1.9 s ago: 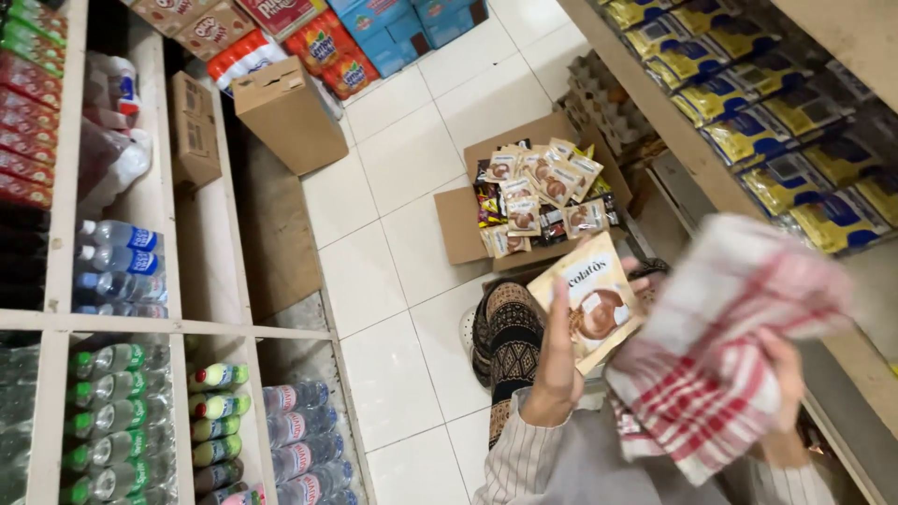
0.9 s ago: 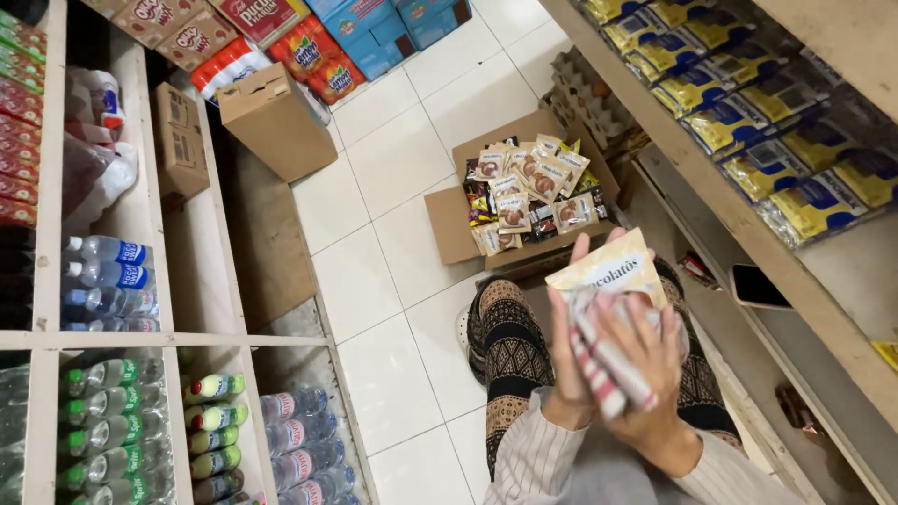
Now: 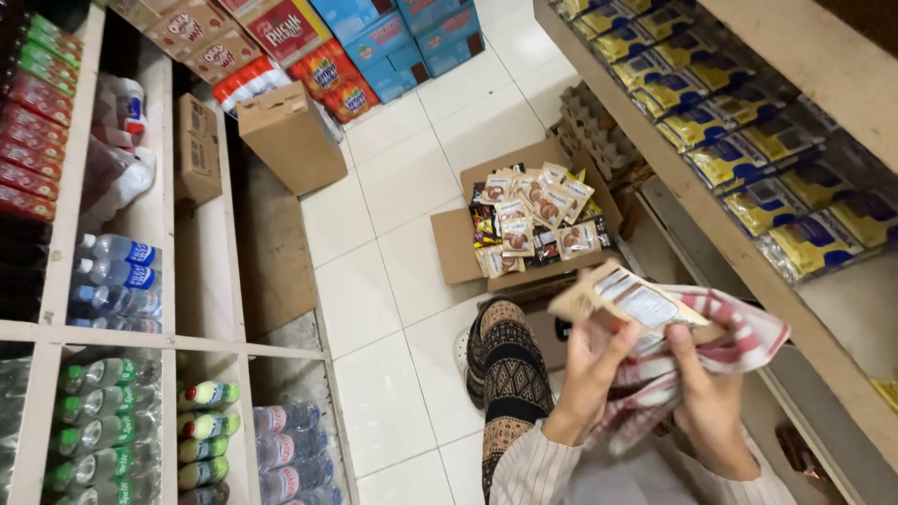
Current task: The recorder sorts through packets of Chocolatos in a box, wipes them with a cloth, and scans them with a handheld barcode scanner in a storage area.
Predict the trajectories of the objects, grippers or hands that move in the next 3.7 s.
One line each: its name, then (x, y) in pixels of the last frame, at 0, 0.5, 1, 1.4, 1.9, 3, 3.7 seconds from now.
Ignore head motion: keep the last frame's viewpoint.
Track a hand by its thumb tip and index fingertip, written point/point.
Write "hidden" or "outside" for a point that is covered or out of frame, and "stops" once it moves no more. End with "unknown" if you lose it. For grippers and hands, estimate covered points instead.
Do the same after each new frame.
red and white checked cloth: (695, 351) (739, 346) (716, 293) (698, 363) (716, 310) (743, 372) (707, 319)
cream Chocolatos packet: (634, 304) (586, 292) (652, 353) (621, 306) (613, 327) (600, 307) (639, 347)
left hand: (617, 321)/(602, 273) (548, 295)/(553, 247) (665, 365)/(673, 308) (597, 318)/(600, 264) (596, 315)/(597, 267) (583, 300)/(593, 262) (662, 354)/(669, 316)
right hand: (673, 329)/(679, 301) (764, 366)/(777, 318) (702, 301)/(717, 263) (686, 330)/(695, 275) (768, 276)/(722, 233) (707, 344)/(752, 300) (710, 267)/(688, 268)

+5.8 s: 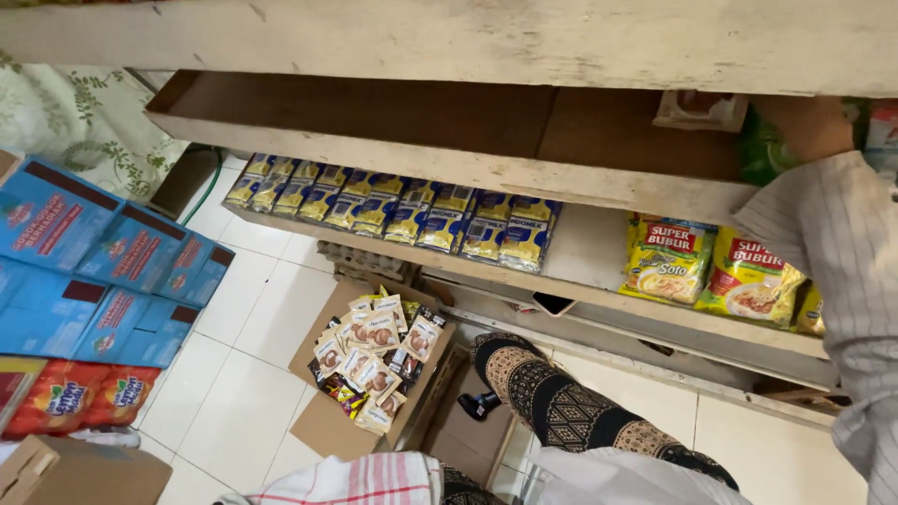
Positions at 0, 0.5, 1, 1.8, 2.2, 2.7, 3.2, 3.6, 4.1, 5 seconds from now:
red and white checked cloth: hidden hidden outside (360, 430) (355, 428) (355, 447) (369, 462) (419, 429) (472, 464) (545, 476)
cream Chocolatos packet: (700, 109) (677, 104) hidden hidden hidden hidden hidden hidden hidden hidden
cream Chocolatos packet: (365, 372) (365, 372) (365, 372) (375, 371) (367, 368) (370, 375) (424, 389) (469, 489) outside outside
cream Chocolatos packet: (372, 358) (372, 358) (372, 358) (372, 358) (372, 358) (374, 368) (429, 375) (455, 449) outside outside

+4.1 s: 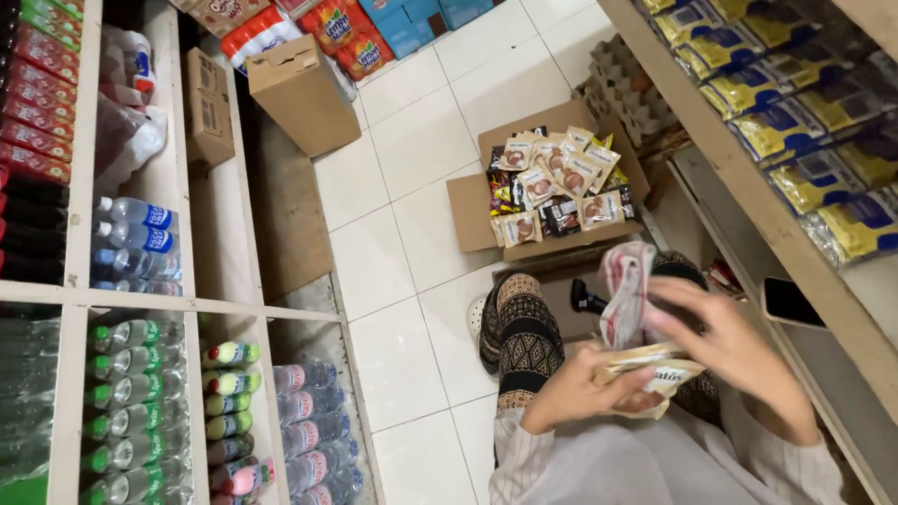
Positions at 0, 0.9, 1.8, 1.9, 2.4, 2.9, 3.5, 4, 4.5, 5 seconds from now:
red and white checked cloth: (627, 292) (781, 338) (714, 283) (766, 339) (676, 289) (659, 373) (656, 369) (650, 327) (732, 265) (689, 312)
cream Chocolatos packet: (648, 384) (578, 316) (619, 319) (622, 326) (616, 322) (611, 293) (595, 285) (622, 304) (641, 318) (637, 315)
cream Chocolatos packet: (634, 365) (547, 282) (584, 287) (567, 285) (594, 312) (536, 279) (538, 284) (602, 307) (597, 314) (618, 317)
left hand: (646, 379)/(652, 364) (530, 283)/(550, 242) (568, 310)/(619, 281) (555, 305)/(609, 272) (589, 319)/(633, 288) (552, 284)/(563, 258) (544, 286)/(568, 261) (620, 324)/(633, 293) (605, 318)/(624, 289) (628, 324)/(643, 289)
right hand: (651, 319)/(643, 286) (811, 356)/(791, 300) (679, 294)/(683, 261) (740, 329)/(756, 279) (643, 285)/(655, 243) (661, 313)/(650, 291) (635, 365)/(631, 340) (637, 347)/(640, 280) (730, 252)/(719, 241) (672, 316)/(685, 254)

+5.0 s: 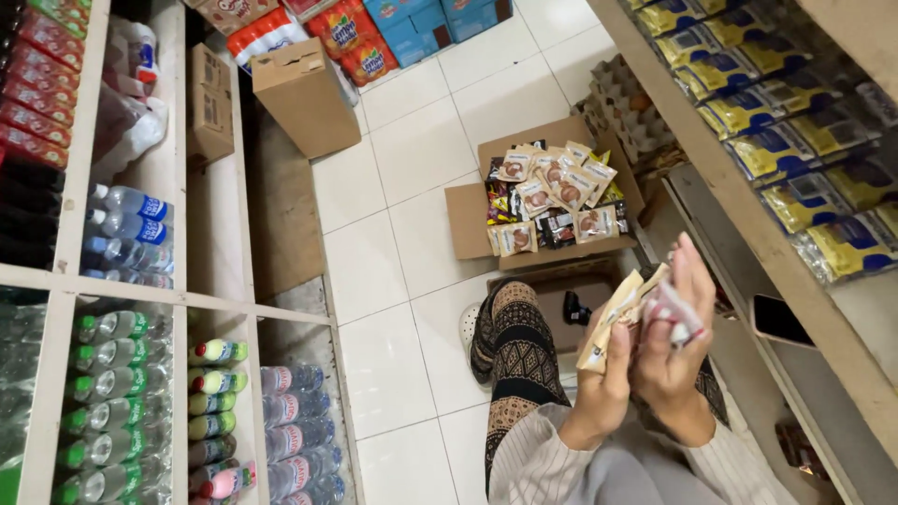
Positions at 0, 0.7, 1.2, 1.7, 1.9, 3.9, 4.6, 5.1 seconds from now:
red and white checked cloth: (673, 316) (694, 318) (719, 327) (575, 264) (526, 257) hidden hidden (639, 334)
cream Chocolatos packet: (624, 320) (637, 329) (618, 362) (651, 343) (618, 317) outside outside hidden
cream Chocolatos packet: (606, 323) (599, 345) (545, 320) (587, 316) (555, 308) hidden hidden (583, 342)
left hand: (616, 328)/(630, 295) (631, 332)/(630, 307) (583, 328)/(601, 309) (611, 316)/(621, 302) (571, 300)/(582, 281) unknown
right hand: (658, 319)/(671, 261) (729, 308)/(687, 293) (789, 274)/(753, 259) (718, 246)/(687, 236) (669, 311)/(659, 284) outside outside outside

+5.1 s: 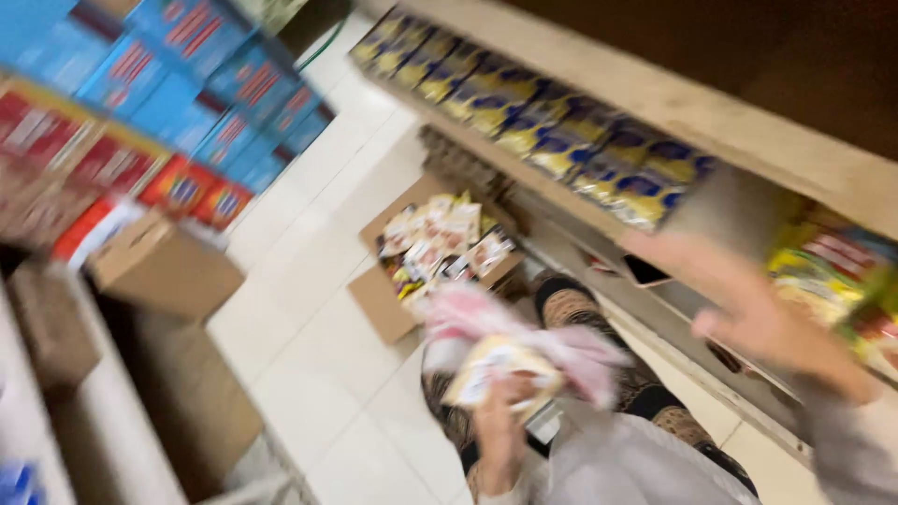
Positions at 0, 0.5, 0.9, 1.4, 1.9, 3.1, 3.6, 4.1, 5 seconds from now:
red and white checked cloth: (540, 344) (596, 331) (633, 351) (512, 342) (573, 340) (537, 380) (542, 327) (594, 300) (488, 345)
cream Chocolatos packet: (502, 376) (558, 390) (478, 363) (488, 384) (515, 366) (505, 348) (538, 381) (566, 380) (536, 334)
left hand: (498, 384)/(521, 385) (547, 375)/(534, 349) (441, 380)/(444, 316) (492, 399)/(518, 336) (471, 373)/(504, 335) (472, 393)/(489, 312) (552, 384)/(559, 343) (518, 355)/(534, 328) (467, 365)/(487, 321)
right hand: (698, 311)/(651, 238) (629, 345)/(607, 338) (626, 378)/(602, 363) (509, 393)/(493, 347) (587, 289)/(540, 277) (553, 414)/(533, 360) (530, 339)/(542, 312) (591, 270)/(566, 262) (565, 349)/(552, 327)

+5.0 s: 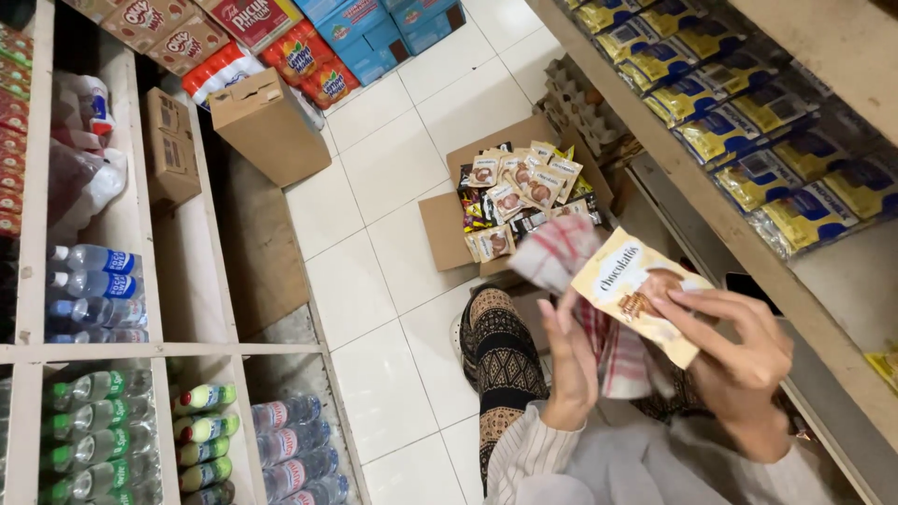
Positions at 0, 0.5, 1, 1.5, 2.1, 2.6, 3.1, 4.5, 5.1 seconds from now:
red and white checked cloth: (575, 288) (542, 238) (566, 262) (445, 259) (448, 258) (448, 266) (424, 282) (458, 262) (543, 292)
cream Chocolatos packet: (641, 293) (591, 301) (696, 330) outside outside outside hidden hidden hidden
small bunch of cream Chocolatos packets: (568, 213) (568, 213) (568, 213) (568, 213) (568, 213) (568, 213) (568, 213) (544, 202) (575, 328)
left hand: (548, 298)/(581, 265) (546, 292)/(584, 294) (588, 308)/(597, 304) (464, 276)/(467, 268) (460, 273)/(465, 265) (459, 274)/(459, 265) (434, 281)/(433, 272) (463, 261)/(466, 262) (501, 282)/(553, 313)
right hand: (666, 320)/(668, 291) (678, 346)/(648, 309) (728, 346)/(726, 323) outside outside unknown

